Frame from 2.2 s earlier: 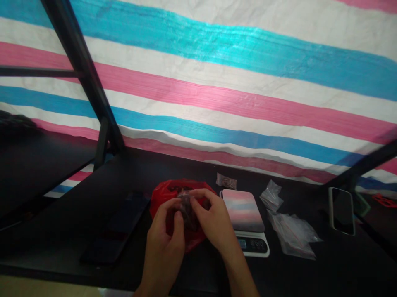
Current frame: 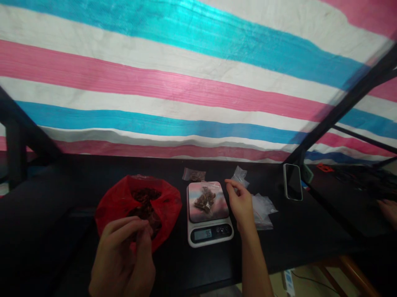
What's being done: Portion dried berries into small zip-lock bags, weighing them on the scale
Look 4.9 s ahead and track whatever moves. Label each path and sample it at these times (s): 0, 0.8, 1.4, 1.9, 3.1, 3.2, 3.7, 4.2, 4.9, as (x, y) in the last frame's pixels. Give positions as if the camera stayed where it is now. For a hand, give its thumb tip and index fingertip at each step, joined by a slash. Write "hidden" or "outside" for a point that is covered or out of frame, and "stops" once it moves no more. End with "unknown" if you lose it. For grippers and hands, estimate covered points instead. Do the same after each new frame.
small zip-lock bag: (206, 199) (207, 199) (147, 233) (100, 226) (132, 224) (135, 222) (143, 217) (105, 222) (205, 205)
small clear plastic cup: hidden hidden hidden hidden (168, 193) (165, 195) (157, 197) (151, 205) hidden
left hand: (149, 223)/(147, 224) (147, 229)/(151, 230) (155, 238)/(168, 221) (114, 213)/(122, 209) (142, 218)/(139, 208) (146, 215)/(143, 207) (153, 210)/(153, 199) (117, 208)/(114, 199) (147, 212)/(157, 196)
right hand: (228, 183)/(223, 181) (217, 184)/(215, 187) (156, 204)/(152, 208) (147, 225)/(153, 210) (160, 192)/(164, 188) (157, 195)/(160, 188) (149, 210)/(146, 190) (147, 207)/(146, 197) (206, 187)/(205, 193)

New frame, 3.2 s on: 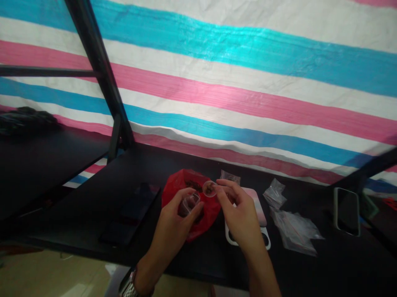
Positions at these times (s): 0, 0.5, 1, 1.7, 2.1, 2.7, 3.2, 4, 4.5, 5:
small zip-lock bag: (189, 205) (194, 202) (171, 198) (244, 207) (245, 206) (245, 206) (246, 206) (215, 196) (203, 197) (212, 192)
small clear plastic cup: (210, 189) (203, 189) (196, 195) hidden hidden (191, 206) stops
left hand: (202, 201)/(196, 194) (207, 198)/(204, 190) (186, 190)/(179, 182) (207, 199)/(209, 188) (200, 200)/(208, 199) (196, 205)/(207, 207) (196, 205)/(206, 207) (215, 197)/(216, 199) (205, 193)/(212, 198) (212, 199)/(208, 186)
right hand: (215, 186)/(213, 182) (207, 198)/(206, 181) (201, 195)/(200, 186) (250, 190)/(245, 196) (275, 192)/(267, 192) (277, 192)/(267, 192) (261, 192)/(255, 194) (222, 182)/(219, 184) (205, 186)/(197, 190) (220, 182)/(219, 180)

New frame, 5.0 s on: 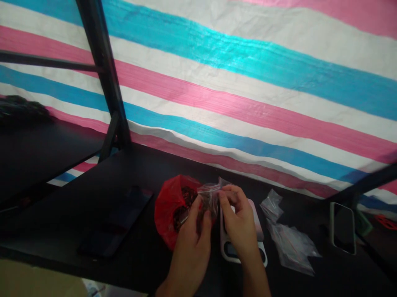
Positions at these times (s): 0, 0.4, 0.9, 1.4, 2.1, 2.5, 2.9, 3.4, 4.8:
small zip-lock bag: (210, 201) (240, 204) (242, 214) (242, 214) (242, 214) (229, 229) (225, 225) (214, 223) (220, 225)
left hand: (209, 209)/(205, 194) (217, 215)/(221, 206) (216, 225)/(221, 222) (219, 232)/(229, 234) (216, 231)/(224, 233) (227, 213)/(218, 203) (230, 211)/(220, 212) (223, 206)/(210, 206) (226, 217)/(222, 223)
right hand: (220, 191)/(218, 188) (255, 195)/(249, 197) (264, 201)/(258, 198) (265, 202)/(257, 203) (257, 203)/(254, 197) (242, 214)/(244, 202) (238, 211)/(239, 197) (226, 213)/(227, 202) (227, 214)/(232, 199)

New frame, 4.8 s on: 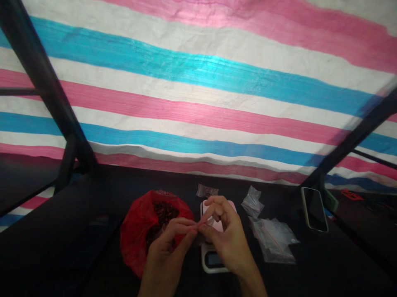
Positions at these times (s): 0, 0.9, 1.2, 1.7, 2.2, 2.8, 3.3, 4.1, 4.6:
small zip-lock bag: (197, 237) (187, 193) stops
small zip-lock bag: hidden hidden hidden (257, 208) (218, 221) (125, 228) (139, 224) (115, 230) (154, 223)
small clear plastic cup: (163, 235) (163, 235) (163, 235) (163, 235) (163, 235) (153, 246) (168, 225) (156, 223) (174, 208)
red plastic bag of dried berries: (155, 230) (155, 230) (155, 230) (155, 230) (155, 230) (155, 230) (155, 230) (151, 231) (147, 232)
left hand: (196, 228)/(196, 236) (159, 232)/(170, 229) (163, 236)/(172, 234) (177, 235)/(185, 234) (212, 253)/(199, 216) (138, 223)/(139, 214) (143, 221)/(140, 213) (112, 215)/(128, 211) (153, 229)/(154, 209)
right hand: (197, 225)/(201, 207) (247, 202)/(245, 198) (249, 210)/(247, 207) (253, 206)/(250, 209) (225, 229)/(226, 230) (164, 239)/(159, 235) (165, 226)/(166, 219) (153, 220)/(154, 219) (178, 205)/(178, 207)

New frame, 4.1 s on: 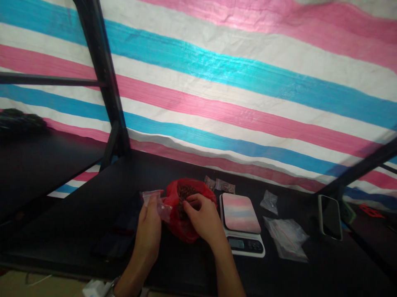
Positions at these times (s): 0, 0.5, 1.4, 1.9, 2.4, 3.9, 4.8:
small zip-lock bag: (156, 204) (187, 204) (187, 206) (174, 204) (172, 212) (178, 208) (168, 211)
small clear plastic cup: (184, 205) (203, 195) (196, 197) (201, 190) (206, 202) (207, 192) (195, 208)
left hand: (156, 191)/(163, 192) (187, 208)/(186, 192) (195, 206)/(188, 189) (189, 209)/(173, 188) (187, 221)/(173, 192) (189, 206)/(181, 197) (177, 213)/(170, 205)
right hand: (184, 202)/(183, 201) (207, 192)/(205, 194) (197, 205)/(194, 196) (201, 196)/(201, 186) (208, 205)/(201, 199) (205, 191)/(210, 186) (189, 208)/(189, 202)

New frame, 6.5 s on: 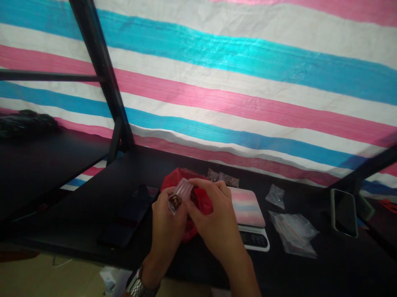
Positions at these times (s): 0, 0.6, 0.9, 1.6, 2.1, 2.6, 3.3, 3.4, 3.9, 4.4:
small zip-lock bag: hidden (162, 203) (157, 201) (173, 206) (178, 204) (180, 205) (182, 203) (180, 204) (172, 213) (196, 219)
small clear plastic cup: (184, 189) (190, 193) (188, 199) (191, 189) (183, 193) (187, 192) (197, 178) (202, 178) (193, 206) hidden
right hand: (191, 198)/(187, 181) (189, 193)/(187, 189) (186, 199)/(184, 197) (197, 191)/(196, 186) (191, 200)/(185, 187) (193, 201)/(190, 186) (203, 189)/(204, 174) (206, 188)/(207, 174) (191, 207)/(187, 201) (199, 201)/(194, 199)

